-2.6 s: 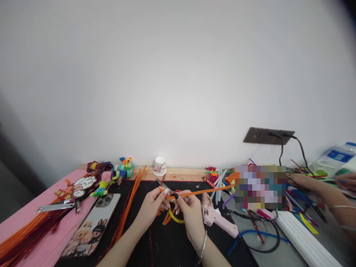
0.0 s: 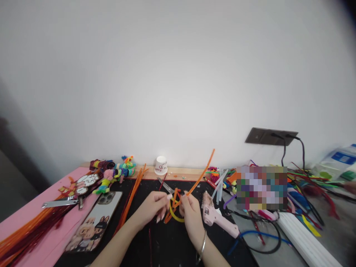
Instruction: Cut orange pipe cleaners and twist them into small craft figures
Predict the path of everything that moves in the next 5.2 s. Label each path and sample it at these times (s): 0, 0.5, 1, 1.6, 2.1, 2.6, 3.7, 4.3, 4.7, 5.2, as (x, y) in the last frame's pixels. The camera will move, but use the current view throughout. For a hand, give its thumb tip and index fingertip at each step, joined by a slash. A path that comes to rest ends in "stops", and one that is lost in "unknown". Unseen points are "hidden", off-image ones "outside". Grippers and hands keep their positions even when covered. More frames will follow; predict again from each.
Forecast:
long orange pipe cleaner: (196, 184) (205, 190) (198, 184) (197, 185) (201, 190) (196, 184) (188, 182) stops
short bent orange pipe cleaner piece: (167, 218) (167, 211) (159, 186) (171, 189) (172, 190) (171, 191) (169, 196) (169, 200) (170, 205) (172, 205)
left hand: (172, 195)/(166, 210) (167, 219)/(166, 217) (156, 192)/(155, 196) (172, 193)/(173, 196) (174, 196)/(176, 197) (174, 196)/(174, 196) (177, 201)/(170, 211) (177, 206)/(170, 215) (179, 210)/(170, 220) (181, 213)/(175, 220)
right hand: (182, 193)/(184, 204) (187, 190)/(188, 201) (177, 194)/(178, 206) (176, 192)/(178, 197) stops

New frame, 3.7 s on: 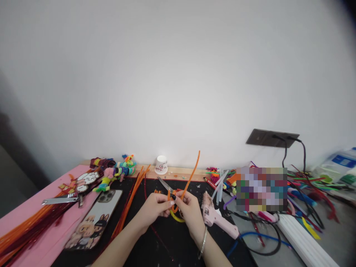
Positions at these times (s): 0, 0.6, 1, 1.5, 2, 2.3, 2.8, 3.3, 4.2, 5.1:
long orange pipe cleaner: (189, 182) (189, 182) (185, 182) (186, 183) (189, 183) (183, 182) (182, 183) (184, 183) (189, 183) (177, 190)
short bent orange pipe cleaner piece: (169, 195) (170, 200) (170, 205) (172, 205) (168, 196) (169, 193) (169, 196) (171, 200) (170, 197) hidden
left hand: (177, 201)/(170, 211) (178, 206)/(170, 215) (179, 210)/(170, 219) (181, 213)/(175, 220) (178, 202)/(171, 210) (179, 198)/(172, 208) (178, 202)/(171, 212) (179, 207)/(172, 217) (179, 204)/(173, 214) (179, 217)/(173, 226)

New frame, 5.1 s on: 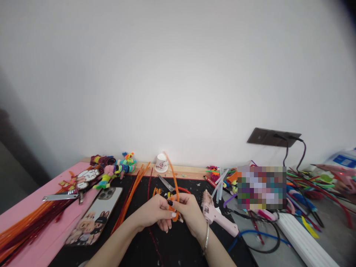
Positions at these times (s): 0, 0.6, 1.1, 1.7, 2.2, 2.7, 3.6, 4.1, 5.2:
long orange pipe cleaner: (176, 188) (187, 180) (185, 181) (189, 180) (192, 182) (191, 181) (188, 180) (190, 179) (193, 182)
left hand: (178, 215)/(172, 224) (177, 205)/(176, 211) (180, 205)/(175, 213) (182, 209)/(175, 214) (179, 197)/(171, 207) (179, 206)/(171, 214) (176, 200)/(170, 211) (175, 201)/(165, 211) (174, 204)/(171, 211)
right hand: (169, 201)/(169, 203) (177, 194)/(177, 197) (176, 196)/(175, 199) (176, 195)/(175, 196) unknown

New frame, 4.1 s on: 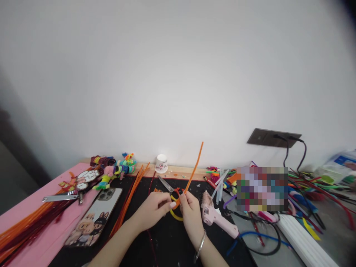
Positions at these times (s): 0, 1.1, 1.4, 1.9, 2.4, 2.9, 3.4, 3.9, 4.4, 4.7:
long orange pipe cleaner: (190, 180) (193, 183) (192, 184) (188, 184) (197, 195) (194, 196) (191, 197) (188, 196) (181, 198) (178, 196)
left hand: (175, 202)/(164, 212) (174, 205)/(171, 212) (176, 207)/(170, 218) (175, 209)/(169, 217) (173, 194)/(169, 201) (173, 196)/(173, 193) (171, 190)/(169, 190) (172, 189)/(173, 195) (171, 189)/(170, 195) (171, 189)/(167, 199)

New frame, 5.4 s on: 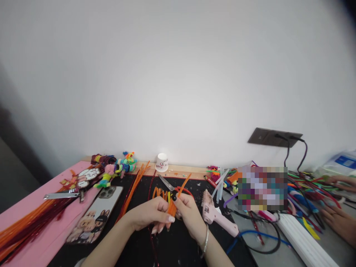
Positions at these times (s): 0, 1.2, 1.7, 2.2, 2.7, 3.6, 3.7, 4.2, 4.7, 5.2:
long orange pipe cleaner: (175, 202) (180, 194) (177, 200) (176, 202) (174, 201) (174, 200) (174, 200) (173, 201) (175, 203) (175, 196)
left hand: (176, 219)/(168, 229) (176, 201)/(174, 211) (175, 197)/(176, 199) (175, 209)/(176, 209) (173, 208)/(167, 214) (174, 192)/(173, 189) (174, 193)/(173, 191) (175, 193)/(171, 197) (175, 194)/(171, 201) (174, 191)/(169, 195)
right hand: (174, 196)/(177, 210) (183, 187)/(185, 200) (176, 193)/(179, 207) (179, 194)/(183, 207) (176, 198)/(180, 208) (177, 195)/(180, 206) (177, 195)/(179, 206) (177, 196)/(178, 208) (178, 199)/(179, 213) (177, 190)/(178, 195)

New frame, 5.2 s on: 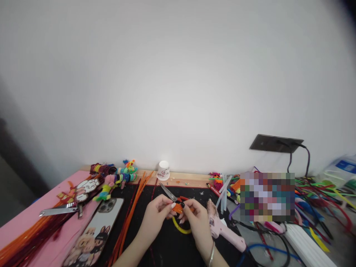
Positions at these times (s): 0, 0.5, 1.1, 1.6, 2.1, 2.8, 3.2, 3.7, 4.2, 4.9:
long orange pipe cleaner: (178, 208) (174, 205) (169, 200) (166, 200) (163, 197) (173, 214) (183, 205) (180, 203) (180, 202) (164, 191)

